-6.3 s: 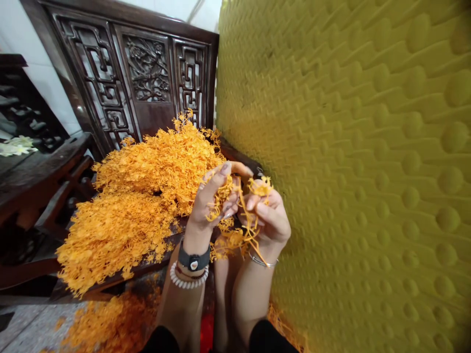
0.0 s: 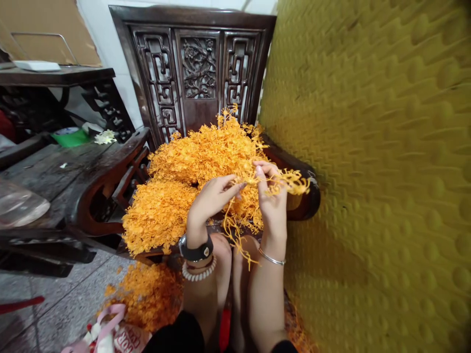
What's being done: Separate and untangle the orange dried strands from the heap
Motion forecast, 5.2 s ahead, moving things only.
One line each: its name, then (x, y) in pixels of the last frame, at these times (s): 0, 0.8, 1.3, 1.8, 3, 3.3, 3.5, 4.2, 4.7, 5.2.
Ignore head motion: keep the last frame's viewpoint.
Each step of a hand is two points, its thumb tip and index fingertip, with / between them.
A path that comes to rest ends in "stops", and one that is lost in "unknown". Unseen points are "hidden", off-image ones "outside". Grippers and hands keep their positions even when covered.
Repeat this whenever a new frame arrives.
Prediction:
orange branching sprig: (252, 188) (267, 199) (321, 224) (280, 198) (281, 208) (281, 219) (276, 208) (261, 198) (279, 190) (291, 205)
left hand: (245, 186)/(241, 194) (262, 164)/(275, 166) (173, 161)/(173, 153) (268, 180)/(255, 196) (274, 184)/(270, 204) (242, 160)/(238, 184) (261, 168)/(266, 179) (276, 184)/(266, 188) (271, 176)/(267, 195) (245, 160)/(257, 167)
right hand: (256, 170)/(254, 175) (292, 168)/(288, 198) (314, 196)/(327, 188) (253, 200)/(275, 164) (286, 190)/(290, 211) (321, 178)/(316, 205) (321, 175)/(290, 186) (271, 181)/(269, 201) (299, 179)/(288, 213) (328, 192)/(315, 224)

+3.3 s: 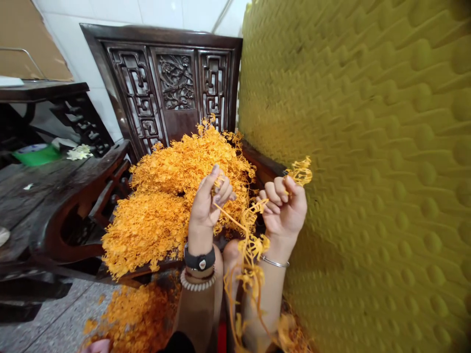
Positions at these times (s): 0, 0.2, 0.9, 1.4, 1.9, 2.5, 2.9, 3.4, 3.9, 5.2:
orange branching sprig: (258, 216) (253, 206) (239, 199) (252, 189) (265, 202) (246, 200) (270, 223) (244, 205) (242, 210) (252, 200)
left hand: (218, 164)/(217, 187) (236, 170)/(242, 180) (250, 184)/(243, 188) (242, 176)/(242, 194) (221, 165)/(232, 170) (240, 172)/(240, 189) (192, 163)/(206, 169) (227, 176)/(242, 195) (249, 187)/(234, 199) (241, 182)/(240, 197)
right hand: (287, 175)/(286, 199) (285, 173)/(263, 184) (246, 181)/(247, 200) (266, 178)/(263, 209) (291, 187)/(287, 216) (250, 187)/(263, 212) (308, 195)/(287, 219) (245, 206)/(260, 226) (235, 206)/(256, 220) (264, 185)/(258, 178)

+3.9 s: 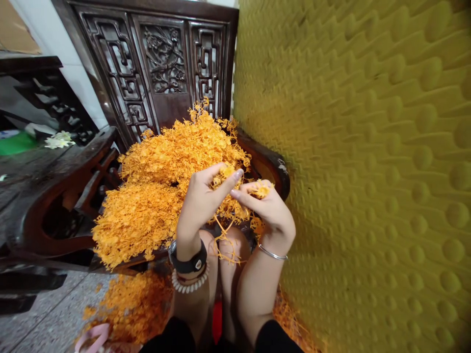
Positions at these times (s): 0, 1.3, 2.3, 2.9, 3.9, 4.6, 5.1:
orange branching sprig: (237, 198) (248, 188) (263, 182) (269, 178) (232, 166) (229, 185) (230, 193)
left hand: (245, 175)/(229, 187) (237, 168)/(235, 185) (259, 174)/(247, 197) (195, 164)/(212, 187) (247, 170)/(246, 174) (238, 180)/(230, 190) (232, 187)/(229, 199)
right hand: (230, 194)/(252, 208) (260, 172)/(254, 164) (284, 161)/(257, 163) (346, 169)/(340, 166) (266, 160)/(267, 152) (236, 190)/(224, 170) (228, 183)/(231, 187)

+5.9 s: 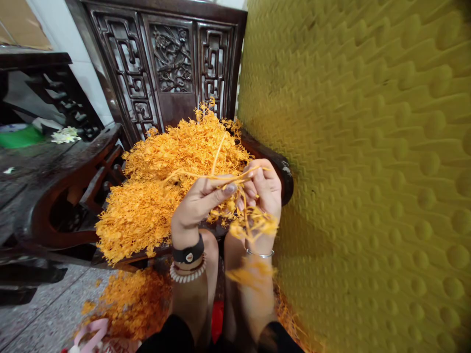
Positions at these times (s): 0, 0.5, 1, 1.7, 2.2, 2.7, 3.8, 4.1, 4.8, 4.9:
orange branching sprig: (241, 191) (312, 170) (261, 149) (269, 164) (242, 182) (244, 194) (268, 189) (271, 192) (258, 198) (269, 202)
handful of orange florets: hidden (189, 175) (187, 184) hidden hidden hidden (218, 192) (216, 196) (218, 204) (216, 209)
left hand: (233, 183)/(239, 199) (192, 160)/(206, 175) (191, 154)/(194, 180) (236, 161)/(234, 171) (238, 177)/(234, 185) (238, 169)/(232, 178) (230, 162)/(242, 168) (230, 166)/(233, 181) (238, 189)/(234, 193) (239, 196)/(235, 199)
right hand: (258, 166)/(251, 173) (289, 163)/(280, 162) (265, 159)/(266, 163) (259, 158)/(263, 160) (235, 165)/(239, 180) (238, 158)/(241, 178) (270, 159)/(254, 186) (277, 161)/(259, 190) (240, 163)/(236, 178) (240, 169)/(238, 177)

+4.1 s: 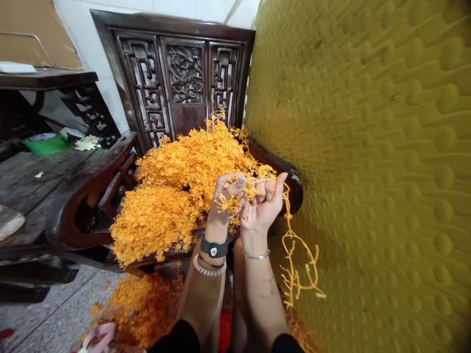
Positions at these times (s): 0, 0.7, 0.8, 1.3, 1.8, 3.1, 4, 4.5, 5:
orange branching sprig: (281, 201) (269, 206) (280, 210) (293, 199) (297, 190) (298, 196) (314, 196) (295, 192) (281, 198)
handful of orange florets: (227, 203) (230, 212) (228, 216) (201, 202) (175, 188) hidden hidden hidden hidden
left hand: (241, 175)/(243, 189) (249, 198)/(244, 201) (250, 204)/(245, 207) unknown
right hand: (286, 172)/(268, 198) (251, 173)/(247, 186) (251, 179)/(248, 185) (273, 171)/(266, 177) (291, 167)/(285, 172) (258, 168)/(253, 172) (319, 170)/(301, 190) (258, 170)/(261, 174) (250, 176)/(250, 176)

